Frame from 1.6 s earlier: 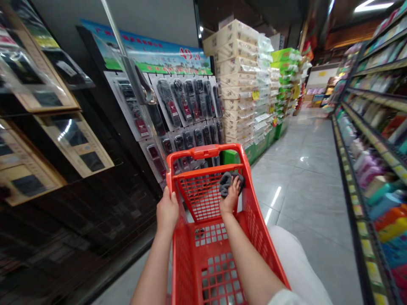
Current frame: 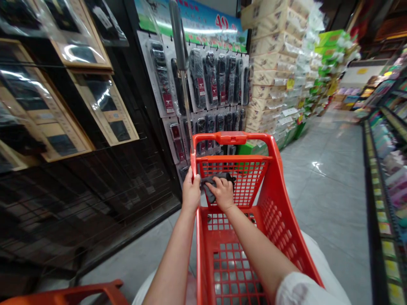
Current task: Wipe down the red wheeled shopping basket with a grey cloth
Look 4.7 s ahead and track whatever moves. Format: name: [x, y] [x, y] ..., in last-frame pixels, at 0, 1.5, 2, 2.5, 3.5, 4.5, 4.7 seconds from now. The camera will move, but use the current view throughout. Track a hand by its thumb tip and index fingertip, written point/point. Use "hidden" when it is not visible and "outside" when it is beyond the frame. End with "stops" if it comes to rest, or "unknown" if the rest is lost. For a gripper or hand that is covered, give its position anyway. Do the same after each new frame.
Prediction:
grey cloth: [215, 186] [256, 168] [242, 173] [242, 180] [208, 185] hidden hidden
left hand: [199, 173]/[196, 161] [199, 172]/[196, 160] [200, 172]/[197, 160] [200, 173]/[198, 161] [198, 172]/[194, 163] [188, 171]/[195, 164] [187, 171]/[193, 164]
right hand: [213, 188]/[206, 184] [253, 176]/[256, 165] [238, 180]/[241, 168] [238, 182]/[240, 171] [207, 189]/[198, 182] unknown

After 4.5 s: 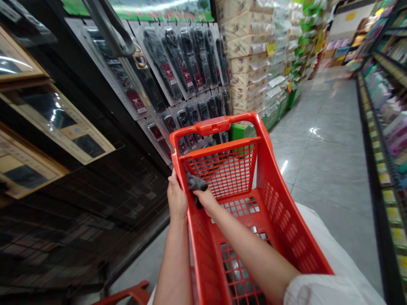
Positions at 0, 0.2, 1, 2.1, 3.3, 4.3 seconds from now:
grey cloth: hidden hidden [193, 183] [191, 201] [190, 181] hidden
left hand: [169, 176]/[179, 165] [168, 177]/[178, 165] [156, 183]/[177, 166] [149, 187]/[175, 168] [170, 175]/[175, 164] [180, 174]/[173, 165]

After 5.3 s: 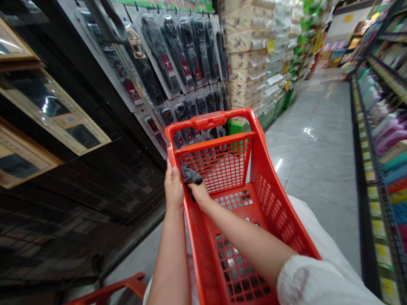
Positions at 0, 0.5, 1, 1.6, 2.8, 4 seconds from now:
grey cloth: [191, 176] [209, 230] [207, 225] [200, 212] [200, 198] [209, 200]
left hand: [175, 164]/[171, 154] [180, 165]/[172, 154] [182, 164]/[173, 154] [162, 169]/[174, 154] [180, 165]/[174, 154] [180, 167]/[176, 154]
right hand: [185, 182]/[183, 172] [202, 229]/[200, 224] [200, 228]/[196, 222] [193, 218]/[192, 207] [194, 204]/[191, 200] [211, 203]/[207, 199]

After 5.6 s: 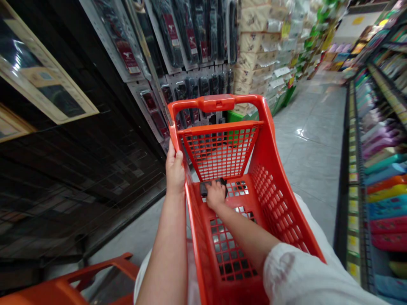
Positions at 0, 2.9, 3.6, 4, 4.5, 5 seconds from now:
grey cloth: [211, 187] [239, 188] [239, 188] [213, 207] [222, 189] [251, 138]
right hand: [210, 191]/[207, 186] [239, 191]/[238, 184] [234, 197]/[235, 183] [207, 226]/[202, 204] [216, 192]/[216, 184] [244, 144]/[251, 131]

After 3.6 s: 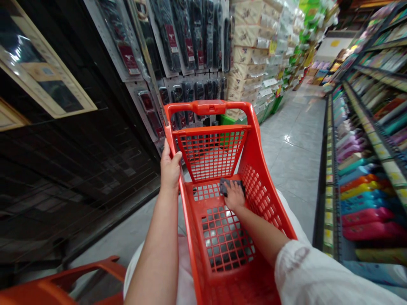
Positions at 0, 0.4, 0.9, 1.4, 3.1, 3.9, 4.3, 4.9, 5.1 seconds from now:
grey cloth: [229, 187] [204, 205] [213, 188] [240, 140] [191, 160] [208, 167] [227, 152] [225, 145] [229, 151]
right hand: [224, 196]/[225, 182] [198, 222]/[194, 202] [207, 190]/[208, 183] [233, 145]/[240, 134] [187, 169]/[178, 162] [209, 172]/[200, 169] [217, 161]/[224, 145] [222, 153]/[217, 140] [224, 162]/[224, 147]

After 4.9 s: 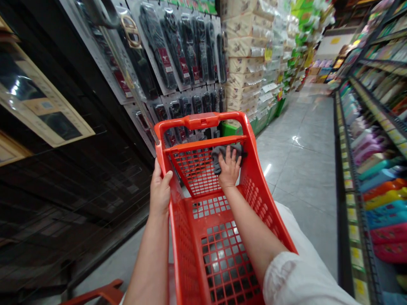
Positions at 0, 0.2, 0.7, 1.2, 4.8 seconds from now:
grey cloth: [226, 158] [230, 164] [229, 157] hidden [204, 166]
right hand: [223, 166]/[217, 153] [227, 175]/[225, 159] [221, 163]/[233, 153] unknown

